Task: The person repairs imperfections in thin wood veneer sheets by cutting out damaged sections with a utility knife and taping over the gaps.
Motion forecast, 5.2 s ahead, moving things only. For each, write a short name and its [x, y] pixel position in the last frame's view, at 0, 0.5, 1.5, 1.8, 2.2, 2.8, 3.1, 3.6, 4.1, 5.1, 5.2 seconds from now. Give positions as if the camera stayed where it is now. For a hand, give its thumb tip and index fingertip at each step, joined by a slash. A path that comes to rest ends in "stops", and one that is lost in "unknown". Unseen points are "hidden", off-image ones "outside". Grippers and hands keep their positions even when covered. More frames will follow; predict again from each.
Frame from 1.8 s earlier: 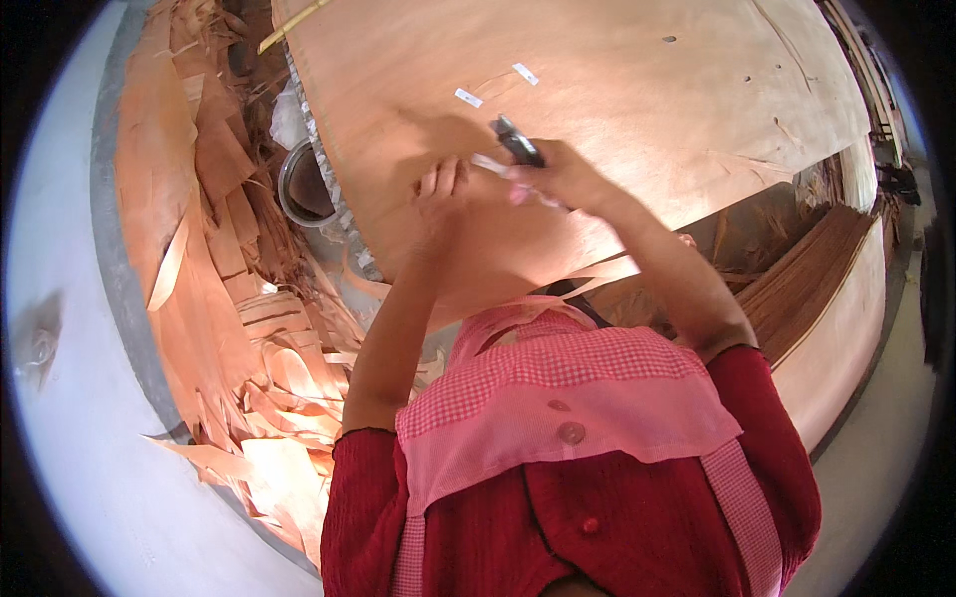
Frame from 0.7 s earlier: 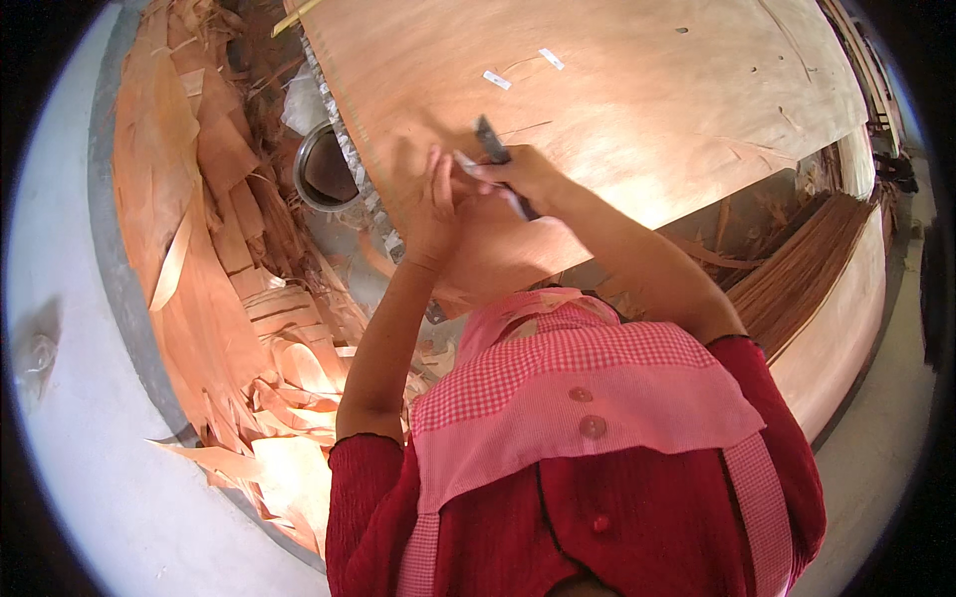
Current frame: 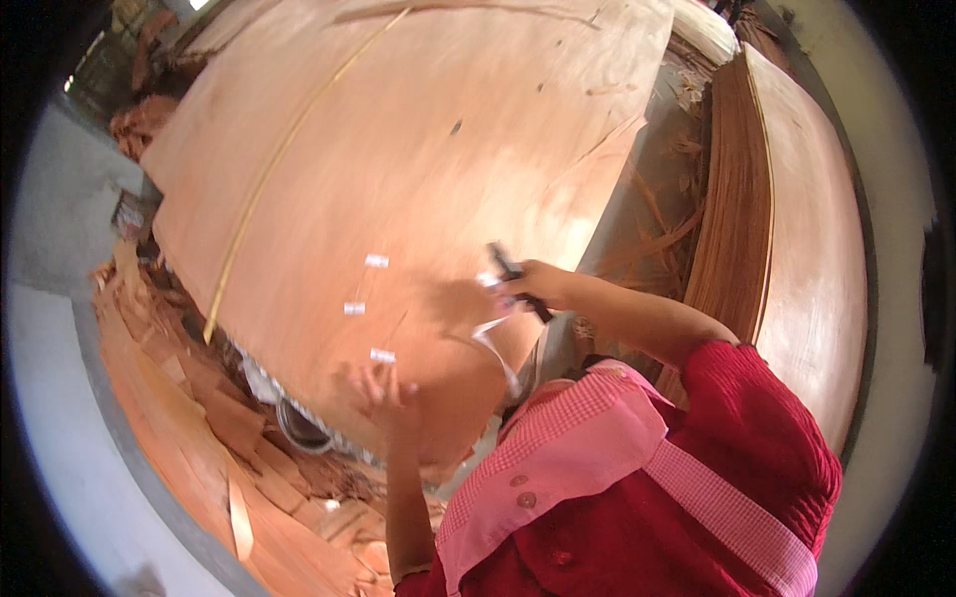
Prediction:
black utility knife: [515, 279] [725, 186] [587, 37] [513, 23] [615, 27] [501, 49] [469, 120] [437, 156] [467, 104] [492, 97] [482, 85]
white paper tape strip: [490, 328] [695, 193] [607, 51] [612, 52] [644, 8] hidden hidden hidden hidden hidden hidden
long ragged veneer strip: [411, 7] [411, 7] [411, 7] [431, 15] [505, 40] [390, 179] [390, 212] [393, 216] [405, 209] [418, 178] [422, 166]
left hand: [412, 382]/[394, 365] [597, 196]/[593, 185] [579, 91]/[570, 82] [582, 93]/[574, 86] [476, 26]/[478, 37] [384, 174]/[368, 184] [386, 205]/[376, 219] [426, 176]/[404, 177] [443, 158]/[404, 179] [453, 151]/[437, 149] [455, 149]/[443, 147]
right hand: [497, 290]/[493, 293] [714, 191]/[710, 194] [593, 43]/[583, 37] [520, 27]/[517, 26] [615, 26]/[610, 27] [507, 53]/[499, 47] [464, 124]/[467, 126] [445, 147]/[437, 152] [474, 95]/[457, 107] [494, 94]/[485, 90] [485, 87]/[480, 84]

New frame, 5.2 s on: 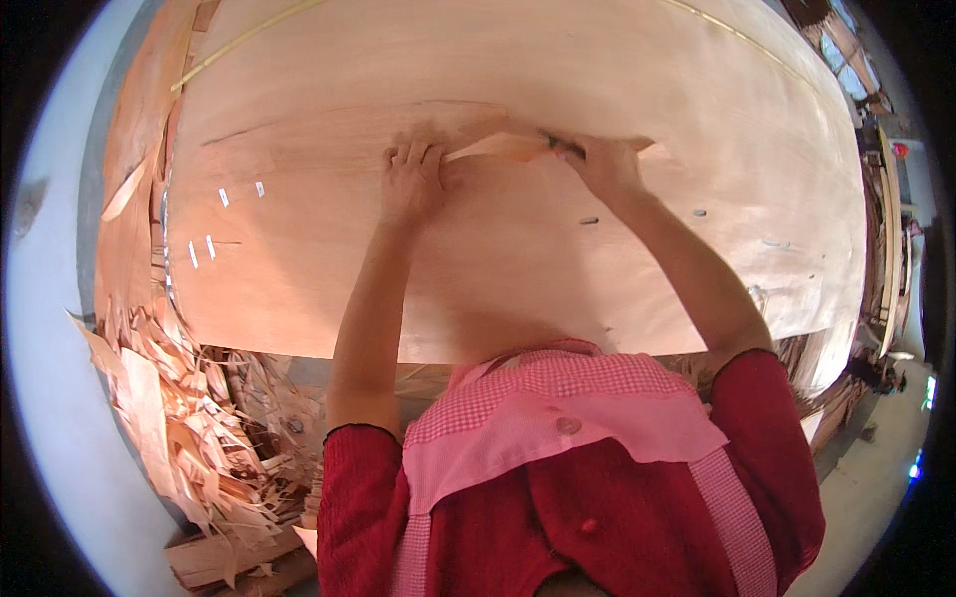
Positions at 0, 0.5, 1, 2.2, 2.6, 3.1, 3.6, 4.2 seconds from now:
black utility knife: [566, 146] [692, 46] [737, 257] [595, 237] [522, 170] [530, 169] [440, 166] [741, 299]
white paper tape strip: hidden hidden hidden [660, 281] [508, 236] [529, 221] [444, 222] [684, 307]
long ragged veneer strip: [441, 131] [436, 59] [514, 47] [514, 47] [514, 47] [514, 47] [514, 47] [567, 26]
left hand: [448, 166]/[442, 151] [451, 163]/[453, 131] [444, 159]/[444, 142] [454, 169]/[469, 154] [464, 172]/[480, 149] [452, 195]/[461, 158] [406, 190]/[406, 160] [490, 76]/[465, 52]
right hand: [560, 153]/[569, 143] [676, 41]/[685, 29] [735, 268]/[740, 263] [572, 250]/[577, 259] [494, 161]/[497, 171] [505, 182]/[509, 185] [415, 167]/[420, 180] [726, 288]/[722, 282]

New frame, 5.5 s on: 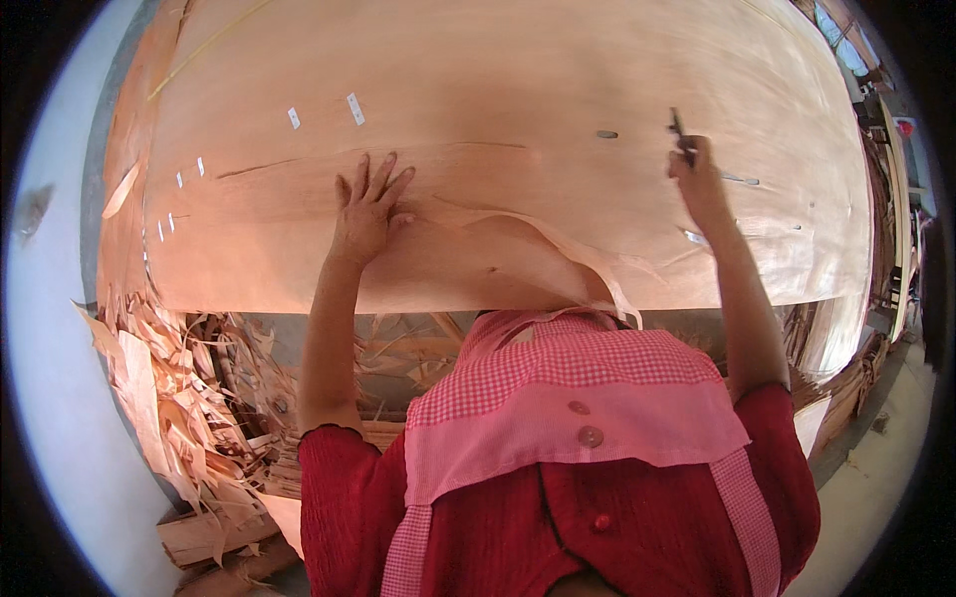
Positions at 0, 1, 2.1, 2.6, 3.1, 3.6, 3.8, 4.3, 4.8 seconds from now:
black utility knife: [683, 139] [508, 137] [497, 175] [623, 224] [673, 228] [500, 144] [521, 185] [451, 149] [531, 122]
white paper tape strip: [695, 237] [692, 239] hidden [709, 238] [615, 218] [501, 204] [493, 185] [448, 183] [531, 156]
long ragged veneer strip: [400, 179] [389, 179] [395, 178] [427, 221] [363, 195] stops
left hand: [410, 215]/[410, 169] [436, 158]/[407, 138] [442, 163]/[428, 132] [435, 163]/[437, 148] [460, 170]/[462, 148] [457, 168]/[465, 144] [466, 191]/[480, 166] [420, 199]/[419, 169] [447, 181]/[434, 144]
right hand: [669, 153]/[677, 147] [546, 123]/[508, 124] [499, 173]/[491, 159] [620, 233]/[618, 221] [670, 239]/[676, 235] [475, 156]/[478, 168] [497, 191]/[498, 201] [426, 164]/[433, 171] [511, 140]/[515, 146]

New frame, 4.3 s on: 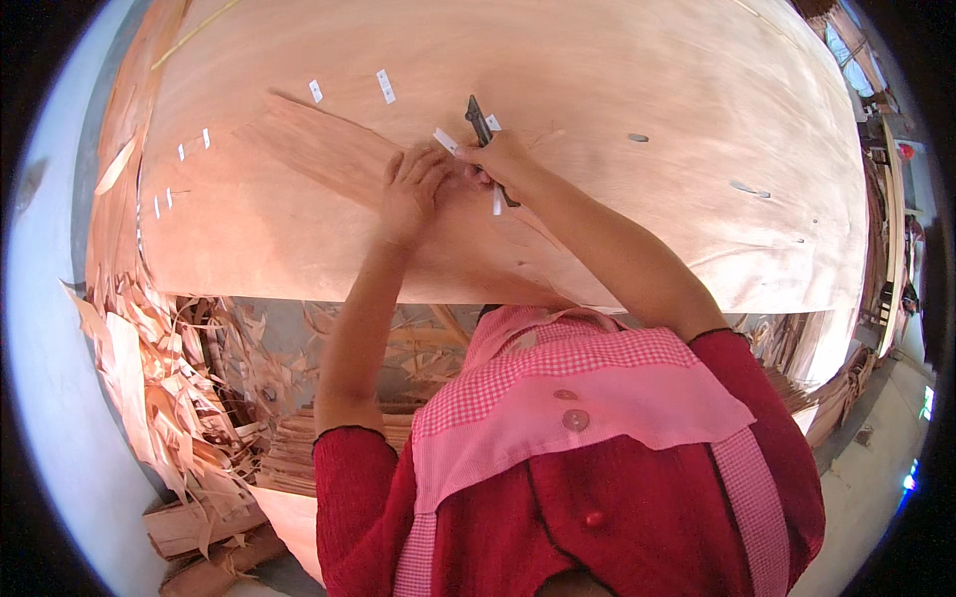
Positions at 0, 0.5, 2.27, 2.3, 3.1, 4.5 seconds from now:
black utility knife: [484, 137] [566, 118] [551, 124] [552, 123] [719, 209] [594, 138]
white paper tape strip: [478, 172] [562, 152] [533, 146] [536, 154] [695, 236] hidden
long ragged veneer strip: [370, 167] [370, 167] [370, 167] [370, 167] [395, 187] [576, 152]
left hand: [446, 186]/[448, 155] [475, 170]/[465, 131] [515, 151]/[522, 127] [515, 152]/[523, 127] [382, 202]/[342, 195] [593, 136]/[575, 116]
right hand: [457, 151]/[463, 158] [544, 134]/[546, 140] [530, 136]/[537, 152] [529, 137]/[537, 153] [716, 219]/[724, 220] [614, 150]/[608, 138]

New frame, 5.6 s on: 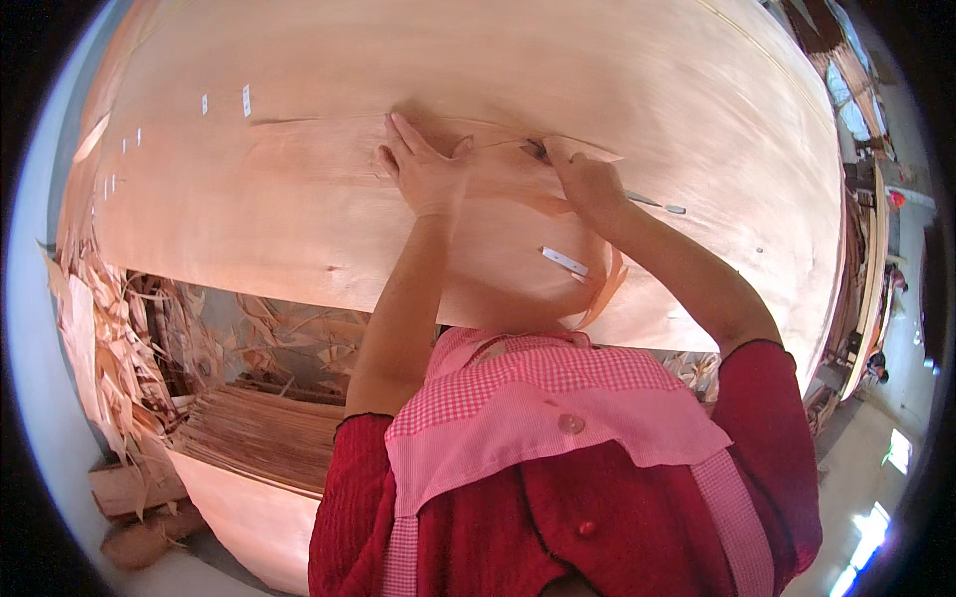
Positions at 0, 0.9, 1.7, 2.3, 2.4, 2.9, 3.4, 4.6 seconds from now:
black utility knife: [538, 149] [665, 201] [557, 237] [559, 183] [558, 182] [583, 149] [475, 135] [721, 258]
white paper tape strip: [563, 261] [556, 257] [544, 239] [531, 156] [531, 153] [560, 162] hidden hidden
long ragged veneer strip: [441, 157] [563, 191] [727, 197] [727, 197] [727, 197] [727, 197] [727, 197] [725, 212]
left hand: [469, 140]/[396, 115] [475, 139]/[471, 132] [479, 157]/[489, 130] [498, 165]/[520, 144] [498, 162]/[521, 143] [491, 164]/[515, 143] [438, 160]/[445, 137] [621, 195]/[634, 167]
right hand: [559, 166]/[547, 139] [690, 196]/[684, 191] [550, 249]/[559, 247] [535, 161]/[535, 167] [538, 160]/[536, 163] [569, 171]/[572, 176] [441, 145]/[447, 152] [722, 260]/[728, 243]

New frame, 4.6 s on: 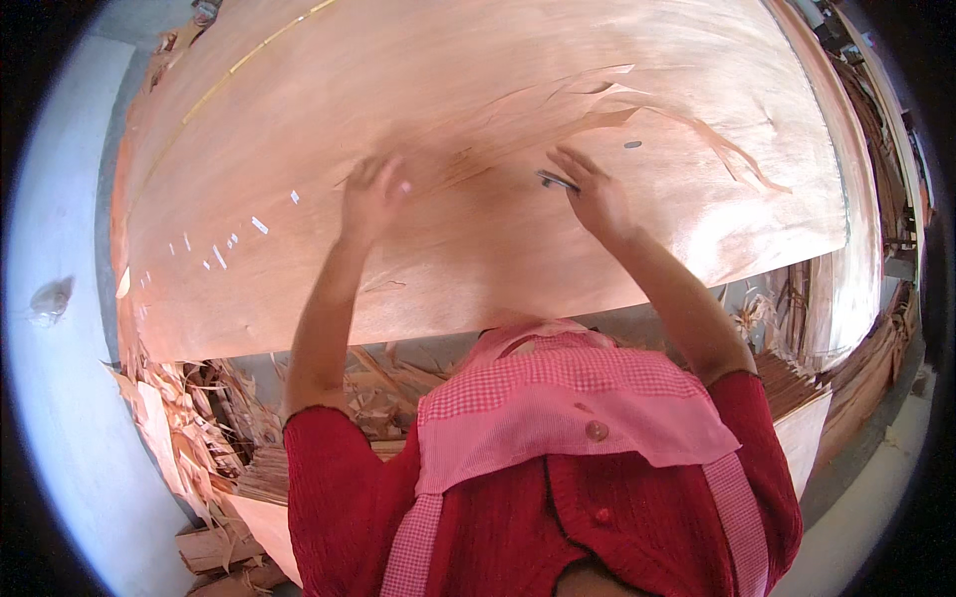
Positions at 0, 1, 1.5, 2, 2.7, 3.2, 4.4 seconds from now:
black utility knife: [559, 181] [475, 189] [405, 192] [401, 194] [451, 181] [373, 191] [489, 127]
long ragged veneer strip: [500, 131] [416, 163] [395, 170] [386, 173] [400, 171] [371, 170] [430, 154]
left hand: [402, 187]/[396, 158] [341, 222]/[340, 199] [361, 197]/[347, 182] [368, 202]/[354, 183] [398, 197]/[372, 179] [399, 193]/[331, 187] [409, 204]/[400, 188]
right hand: [566, 182]/[555, 159] [490, 190]/[485, 181] [419, 202]/[412, 184] [415, 205]/[397, 186] [478, 168]/[454, 168] [392, 181]/[371, 181] [488, 134]/[501, 120]

